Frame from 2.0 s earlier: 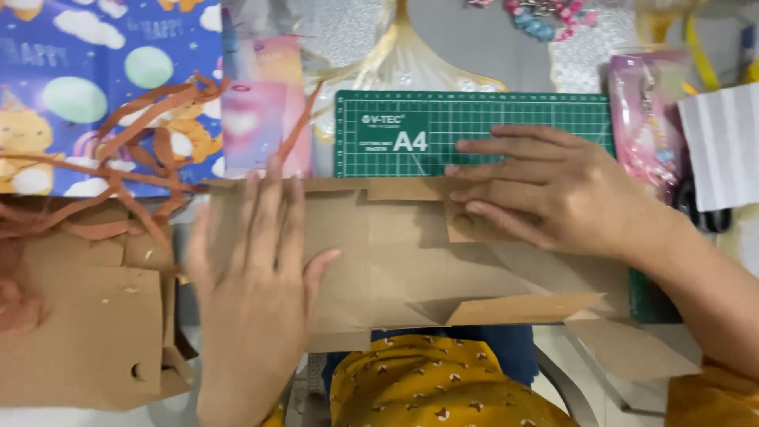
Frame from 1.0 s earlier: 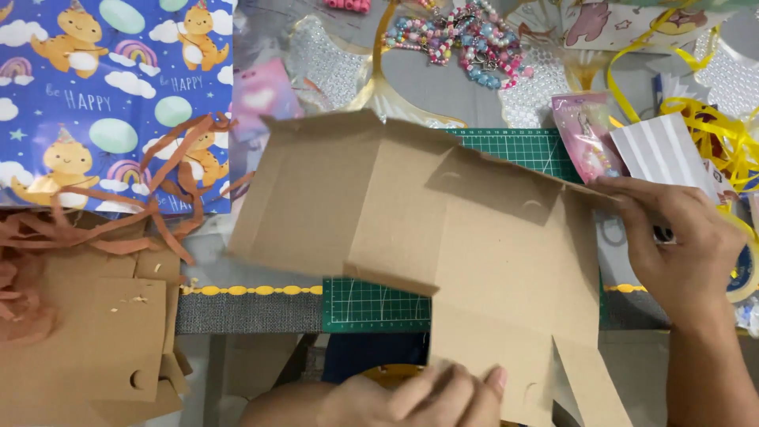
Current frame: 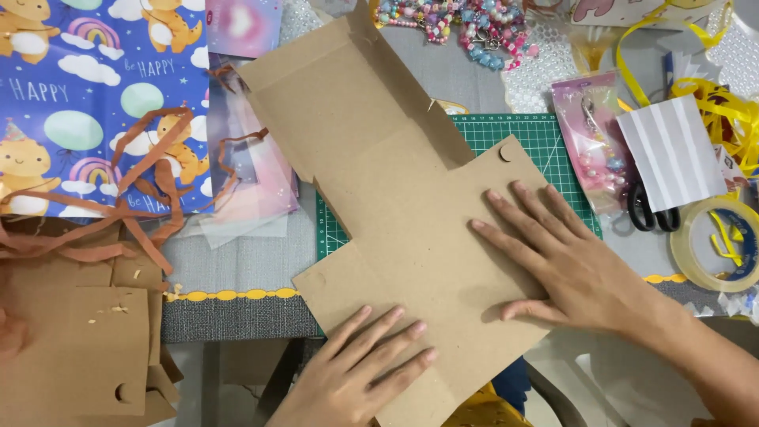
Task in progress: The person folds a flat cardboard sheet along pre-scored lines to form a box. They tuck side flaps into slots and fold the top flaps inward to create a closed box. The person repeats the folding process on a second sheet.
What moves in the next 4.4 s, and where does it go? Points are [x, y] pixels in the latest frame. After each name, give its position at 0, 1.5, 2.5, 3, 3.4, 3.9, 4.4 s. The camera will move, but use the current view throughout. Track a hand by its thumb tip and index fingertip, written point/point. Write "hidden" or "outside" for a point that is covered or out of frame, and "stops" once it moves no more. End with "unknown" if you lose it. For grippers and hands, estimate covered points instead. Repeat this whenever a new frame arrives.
brown die-cut cardboard box sheet: [397, 219] [395, 147] [401, 143] [405, 190] [398, 195] [396, 194] [402, 206]
left hand: [404, 397]/[433, 348] [360, 265]/[316, 232] [446, 284]/[408, 192] [454, 304]/[416, 205] [452, 306]/[423, 209] [451, 320]/[417, 230] [452, 320]/[421, 219]
right hand: [494, 323]/[475, 225] [428, 118]/[447, 28] [567, 111]/[505, 162] [519, 236]/[560, 249] [507, 169]/[526, 93] [433, 201]/[409, 199] [432, 194]/[445, 177]

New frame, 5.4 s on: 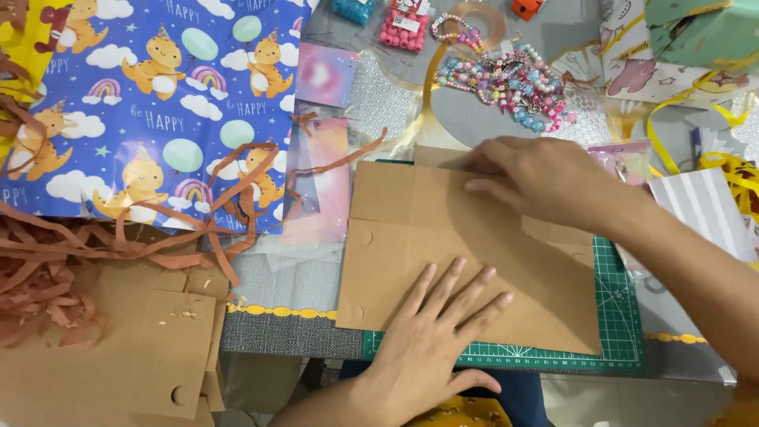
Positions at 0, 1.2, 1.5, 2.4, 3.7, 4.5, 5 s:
brown die-cut cardboard box sheet: [465, 249] [468, 245] [467, 247] [469, 249] [461, 271] [454, 271] [452, 262]
left hand: [502, 390]/[510, 292] [439, 315]/[412, 242] [440, 317]/[413, 243] [448, 318]/[419, 246] [509, 338]/[527, 267] [478, 312]/[450, 271] [459, 289]/[437, 241]
right hand: [472, 190]/[476, 170] [420, 256]/[406, 199] [460, 282]/[441, 222] [490, 260]/[494, 192] [549, 302]/[567, 250] [462, 203]/[473, 145] [475, 344]/[457, 267]

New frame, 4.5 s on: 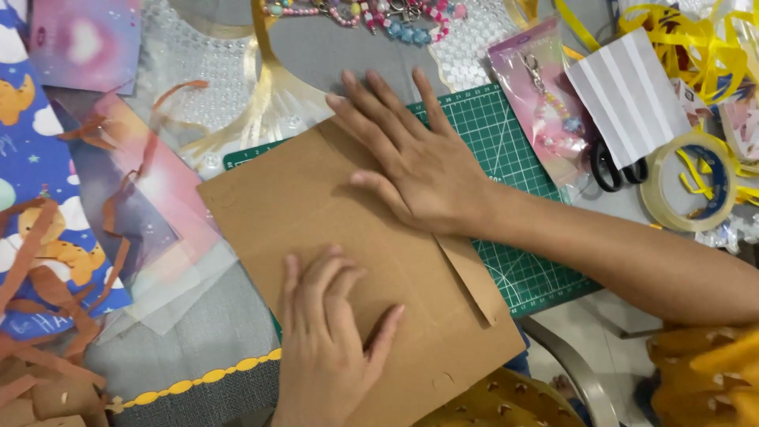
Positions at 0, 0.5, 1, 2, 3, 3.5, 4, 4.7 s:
brown die-cut cardboard box sheet: [362, 267] [358, 255] [366, 269] [380, 284] [373, 292] [377, 286] [369, 271] [377, 272]
left hand: [403, 304]/[357, 269] [376, 284]/[333, 235] [379, 283]/[337, 234] [373, 265]/[336, 210] [328, 263]/[326, 237] [339, 266]/[329, 231] [343, 264]/[329, 227] [364, 274]/[366, 242]
right hand: [348, 177]/[336, 95] [408, 343]/[363, 261] [341, 222]/[315, 132] [301, 138]/[291, 62] [289, 127]/[283, 82] [315, 118]/[293, 90] [461, 248]/[447, 211] [488, 236]/[461, 223]

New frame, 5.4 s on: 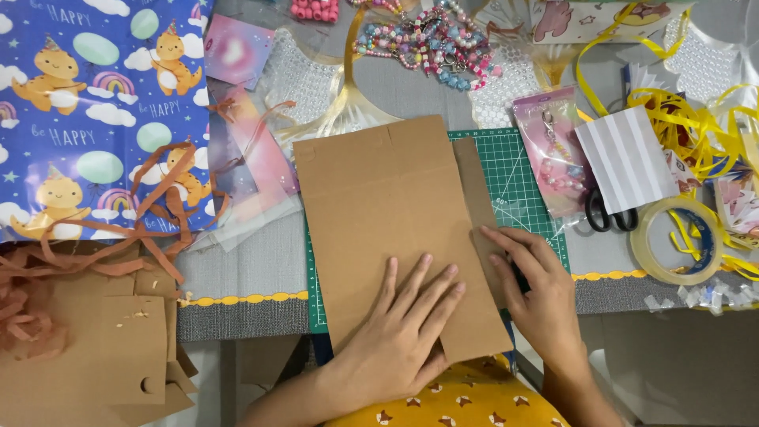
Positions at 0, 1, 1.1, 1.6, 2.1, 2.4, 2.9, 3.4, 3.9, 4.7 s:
brown die-cut cardboard box sheet: [397, 243] [369, 232] [366, 238] [360, 237] [357, 236] [355, 233] [358, 237] [362, 234] stops
left hand: [450, 354]/[463, 286] [442, 373]/[443, 338] [490, 361]/[489, 297] [486, 334]/[497, 277] [479, 331]/[497, 274] [482, 333]/[498, 275] [453, 319]/[453, 289] [456, 307]/[479, 278] [470, 350]/[449, 278] [401, 282]/[400, 264]
right hand: [497, 257]/[486, 229] [541, 252]/[532, 225] [543, 256]/[537, 230] [543, 307]/[537, 278] [539, 277]/[551, 264] [520, 317]/[535, 263] [511, 308]/[565, 262] [513, 271]/[530, 236] [509, 274]/[513, 251] [514, 269]/[514, 267]

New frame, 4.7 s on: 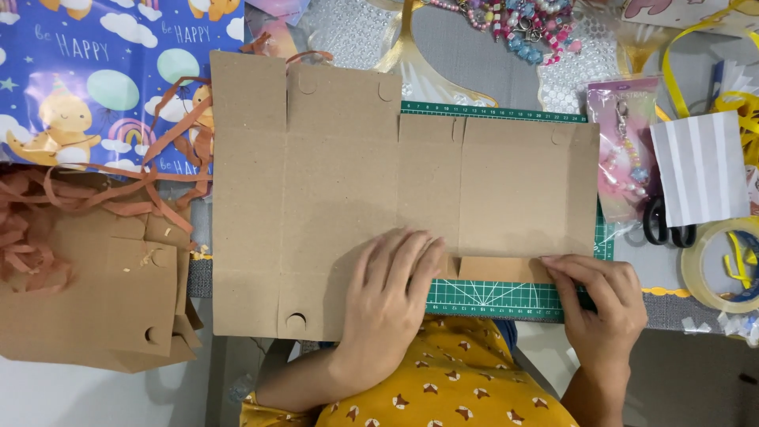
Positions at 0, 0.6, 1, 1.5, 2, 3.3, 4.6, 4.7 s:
brown die-cut cardboard box sheet: [397, 199] [397, 197] [398, 195] [401, 195] [405, 195] [405, 199] [407, 204] [414, 202]
left hand: [433, 259]/[438, 240] [445, 334]/[423, 258] [347, 331]/[368, 276] [366, 266]/[299, 221] [432, 313]/[378, 248] [287, 253]/[231, 212] [245, 254]/[200, 222] [257, 254]/[223, 223]
right hand: [553, 263]/[555, 260] [553, 262]/[552, 262] [555, 259]/[553, 260] [556, 261]/[553, 262] [560, 256]/[558, 258] [556, 257]/[550, 255] [563, 279]/[554, 277] [590, 276]/[570, 280]

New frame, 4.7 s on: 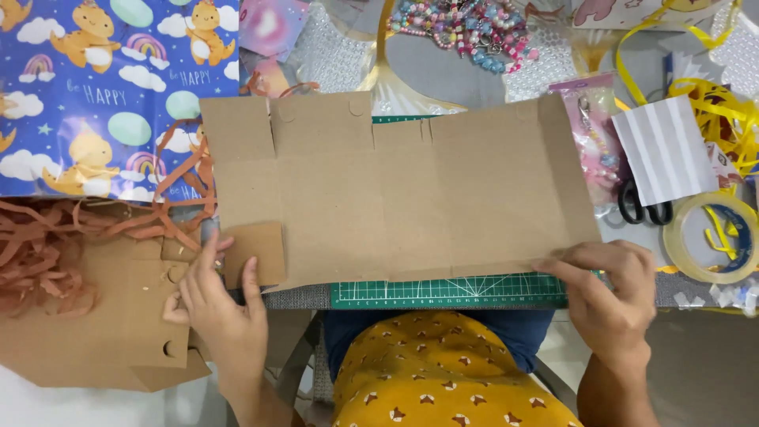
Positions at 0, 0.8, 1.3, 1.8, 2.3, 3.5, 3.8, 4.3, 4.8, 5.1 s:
brown die-cut cardboard box sheet: [391, 199] [486, 186] [492, 175] [495, 170] [495, 172] [497, 165] [500, 160] stops
left hand: [252, 260]/[220, 233] [320, 263]/[301, 231] [330, 265]/[331, 250] [414, 261]/[422, 253] [393, 280]/[414, 263] [418, 269]/[416, 264] [414, 269]/[417, 263] [414, 270]/[417, 267] [421, 275]/[420, 268] [418, 276]/[419, 268]
right hand: [564, 254]/[546, 259] [545, 266]/[559, 251] [490, 255]/[487, 249] [448, 283]/[444, 280] [431, 297]/[426, 301] [435, 300]/[428, 288] [434, 294]/[427, 288] [446, 292]/[430, 291] [444, 290]/[437, 295] [448, 291]/[438, 290]

